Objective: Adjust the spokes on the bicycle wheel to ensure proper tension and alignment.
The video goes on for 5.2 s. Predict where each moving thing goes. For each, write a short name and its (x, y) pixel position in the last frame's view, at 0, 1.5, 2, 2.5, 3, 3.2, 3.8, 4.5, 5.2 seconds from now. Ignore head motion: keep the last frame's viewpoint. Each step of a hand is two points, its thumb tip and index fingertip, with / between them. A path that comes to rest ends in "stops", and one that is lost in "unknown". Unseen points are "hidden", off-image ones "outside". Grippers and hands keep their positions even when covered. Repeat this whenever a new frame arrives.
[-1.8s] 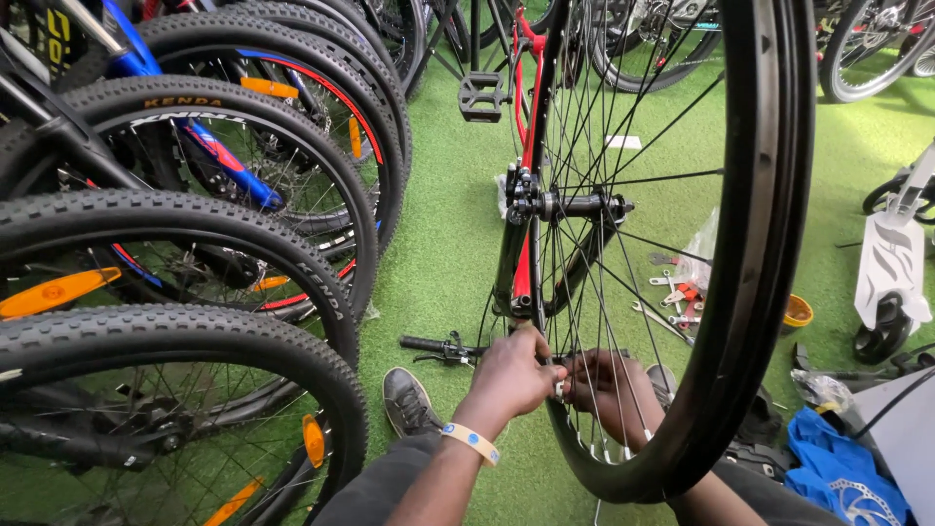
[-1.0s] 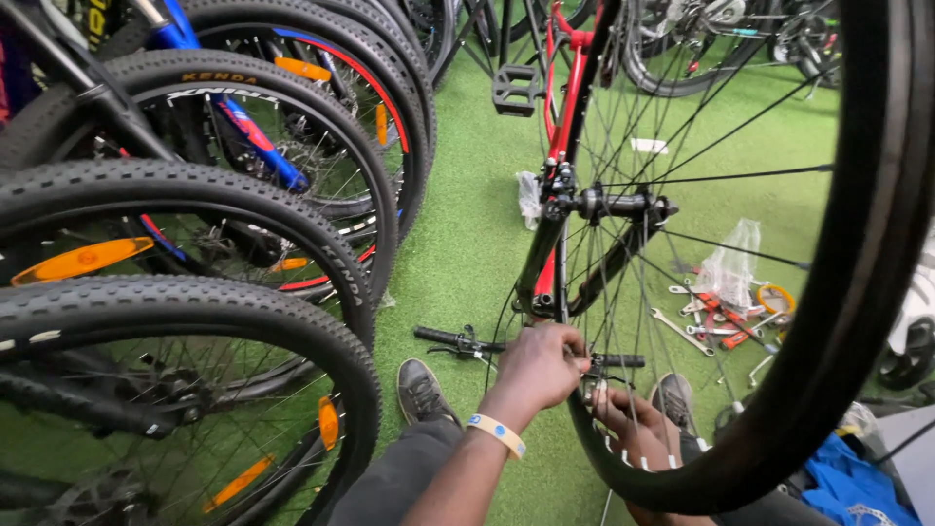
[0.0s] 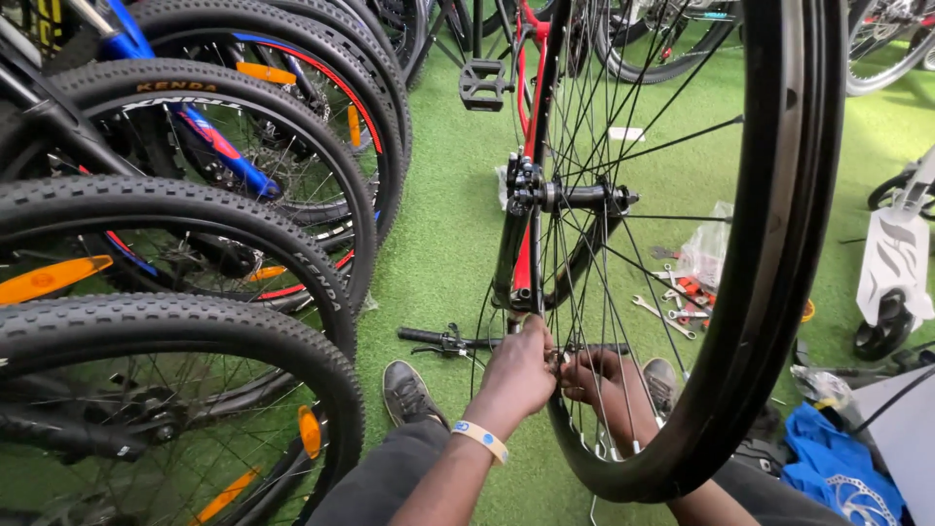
small silver spoke wrench: (561, 359) (555, 369) (559, 367) (565, 371) (563, 377) (559, 378) (577, 372) (563, 372) (560, 373)
left hand: (542, 379)/(549, 344) (552, 389)/(549, 376) (545, 379)/(550, 356) (551, 379)/(552, 355) (564, 376)/(557, 362) (562, 379)/(558, 368) (547, 376)/(556, 336) (554, 372)/(555, 365) (557, 366)/(554, 364)
right hand: (565, 364)/(565, 370) (565, 374)/(562, 370) (559, 391)/(557, 373) (568, 377)/(570, 367) (567, 398)/(559, 379) (560, 392)/(558, 384) (577, 371)/(585, 357) (555, 384)/(568, 373) (580, 373)/(563, 371)

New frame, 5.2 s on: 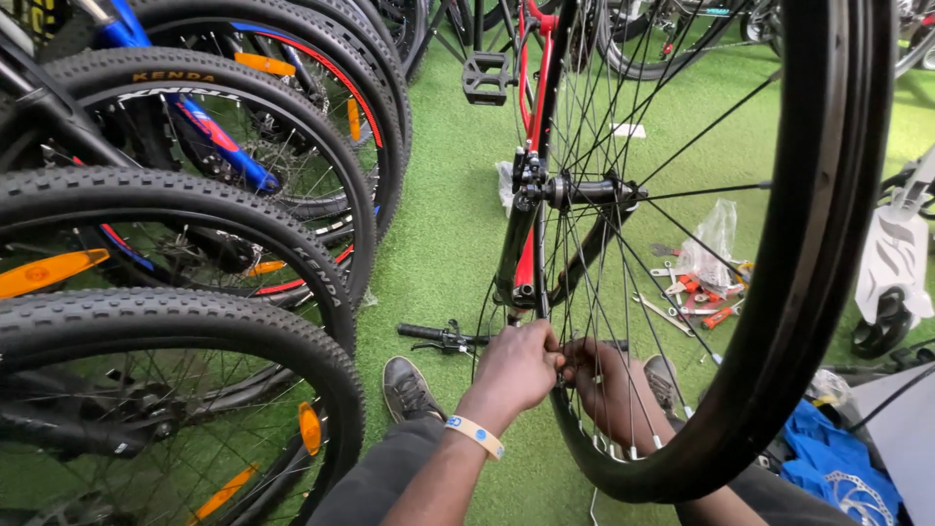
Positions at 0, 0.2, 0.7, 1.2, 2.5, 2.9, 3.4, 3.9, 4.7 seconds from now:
left hand: (559, 361)/(555, 359) (555, 361)/(554, 355) (555, 355)/(560, 337) (558, 364)/(563, 338) (553, 373)/(562, 355) (554, 351)/(553, 341) (561, 355)/(559, 347) (548, 362)/(562, 357) (564, 357)/(562, 367)
right hand: (580, 368)/(563, 366) (577, 365)/(560, 361) (574, 362)/(574, 355) (563, 362)/(571, 354) (560, 376)/(568, 362) (569, 369)/(569, 355) (571, 366)/(575, 353) (558, 386)/(573, 369) (554, 383)/(571, 372)

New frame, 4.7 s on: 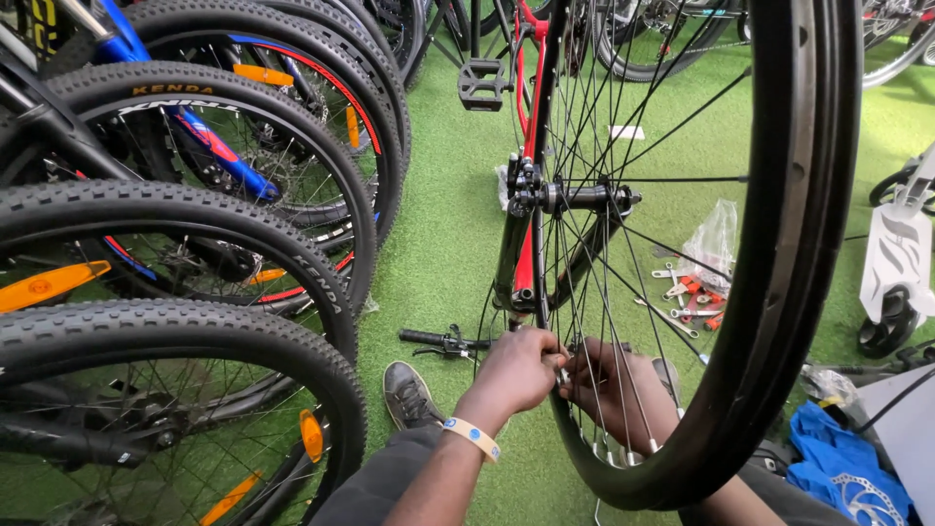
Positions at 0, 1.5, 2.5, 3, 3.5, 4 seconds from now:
small silver spoke wrench: (562, 376) (570, 378) (567, 379) (570, 383) (588, 378) (580, 375)
left hand: (565, 363)/(564, 374) (565, 361)/(564, 367) (560, 380)/(563, 364) (552, 360)/(559, 322) (560, 356)/(559, 346) (556, 359)/(558, 359)
right hand: (557, 389)/(573, 378) (572, 381)/(568, 366) (575, 381)/(568, 366) (569, 382)/(570, 372) (599, 380)/(592, 372) (582, 391)/(595, 372)

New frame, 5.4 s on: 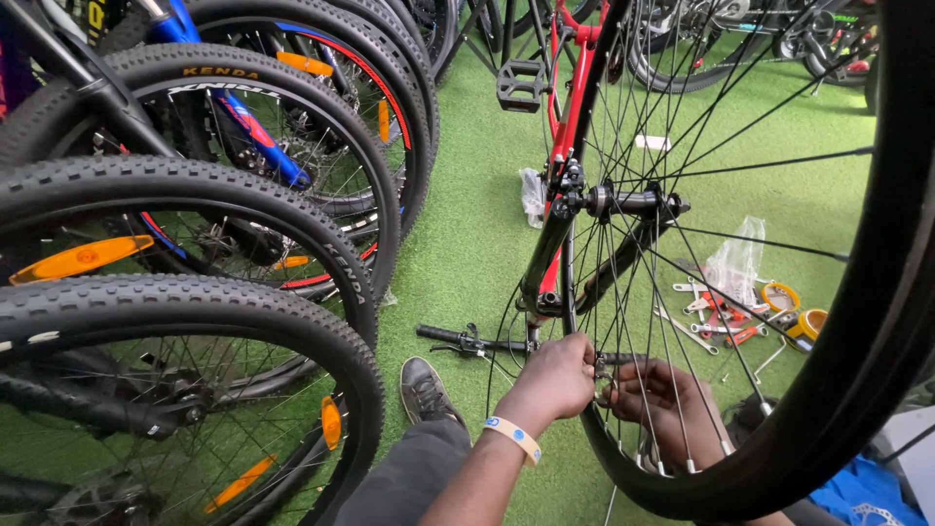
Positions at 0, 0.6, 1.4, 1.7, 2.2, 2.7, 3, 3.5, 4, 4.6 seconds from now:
small silver spoke wrench: (603, 390) (601, 381) (598, 385) (609, 367) (601, 374) (593, 377) (593, 375) (598, 385) (599, 383) (602, 372)
left hand: (585, 386)/(593, 367) (588, 370)/(594, 376) (586, 373)/(585, 383) (591, 367)/(599, 362) (594, 381)/(599, 361) (591, 382)/(594, 369) (590, 387)/(588, 382) (585, 378)/(591, 376) (592, 371)/(596, 371) (591, 373)/(598, 366)
right hand: (613, 397)/(619, 379) (600, 404)/(605, 380) (600, 393)/(604, 376) (627, 371)/(636, 361) (597, 390)/(607, 369) (589, 391)/(602, 374) (602, 385)/(603, 370) (597, 384)/(592, 363) (596, 386)/(593, 372) (611, 384)/(608, 362)

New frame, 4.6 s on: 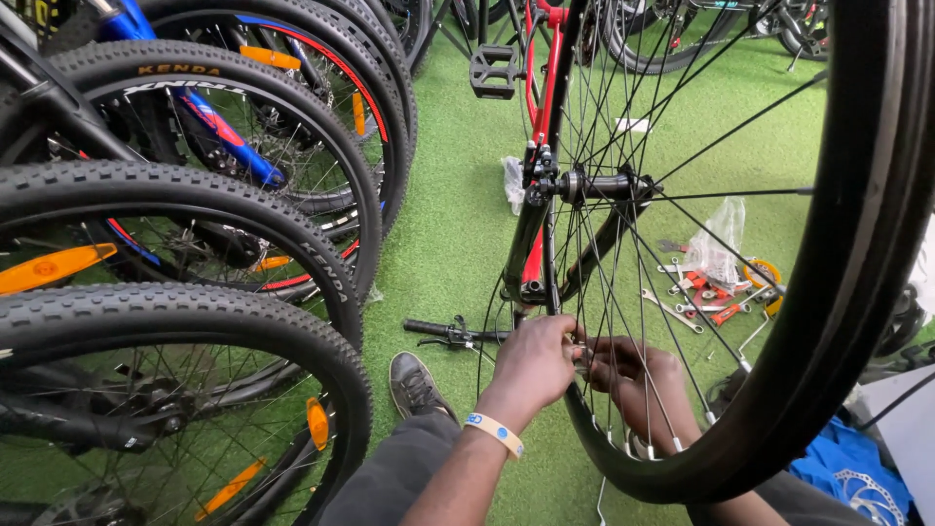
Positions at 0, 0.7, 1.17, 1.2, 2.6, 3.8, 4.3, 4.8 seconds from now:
left hand: (569, 361)/(577, 354) (571, 359)/(575, 351) (575, 364)/(579, 351) (574, 366)/(579, 351) (555, 367)/(570, 308) (575, 361)/(581, 346) (575, 366)/(582, 346) (569, 373)/(577, 357)
right hand: (592, 370)/(588, 349) (583, 373)/(582, 353) (588, 373)/(583, 358) (590, 374)/(584, 360) (576, 369)/(567, 354) (582, 378)/(585, 360) (591, 381)/(586, 361) (587, 389)/(583, 358)

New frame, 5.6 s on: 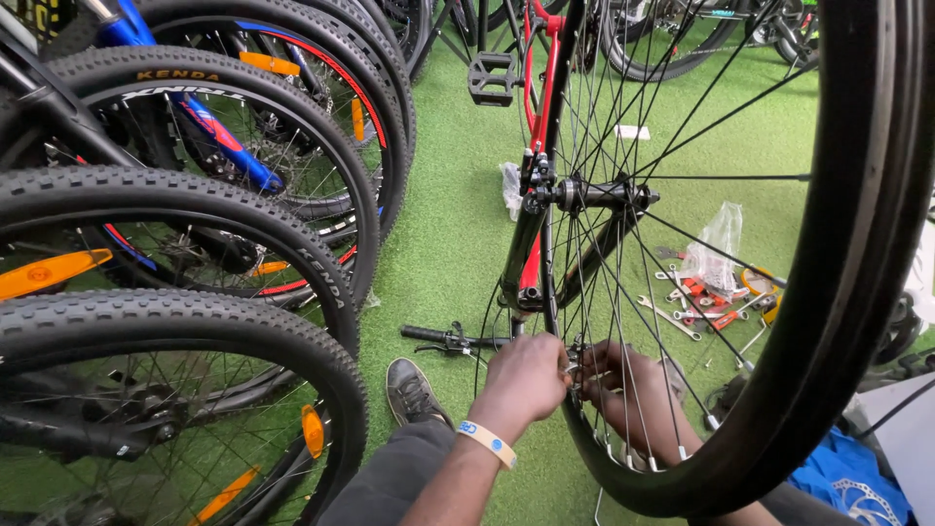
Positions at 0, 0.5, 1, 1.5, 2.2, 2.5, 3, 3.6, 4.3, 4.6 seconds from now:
small silver spoke wrench: (571, 377) (583, 378) (581, 366) (580, 359) (575, 366) (573, 371) (567, 374) (571, 373) (574, 367) (606, 371)
left hand: (567, 385)/(562, 378) (581, 394)/(574, 399) (578, 379)/(573, 375) (569, 365)/(569, 353) (560, 367)/(569, 353) (558, 373)/(568, 357) (567, 377)/(561, 357) (570, 372)/(563, 353) (564, 375)/(561, 355) (556, 376)/(562, 326)
right hand: (584, 389)/(581, 364) (592, 375)/(575, 367) (581, 370)/(573, 352) (586, 364)/(592, 354) (568, 381)/(576, 363) (564, 385)/(570, 370) (567, 369)/(571, 369) (564, 376)/(566, 381) (571, 378)/(572, 363) (598, 363)/(599, 360)

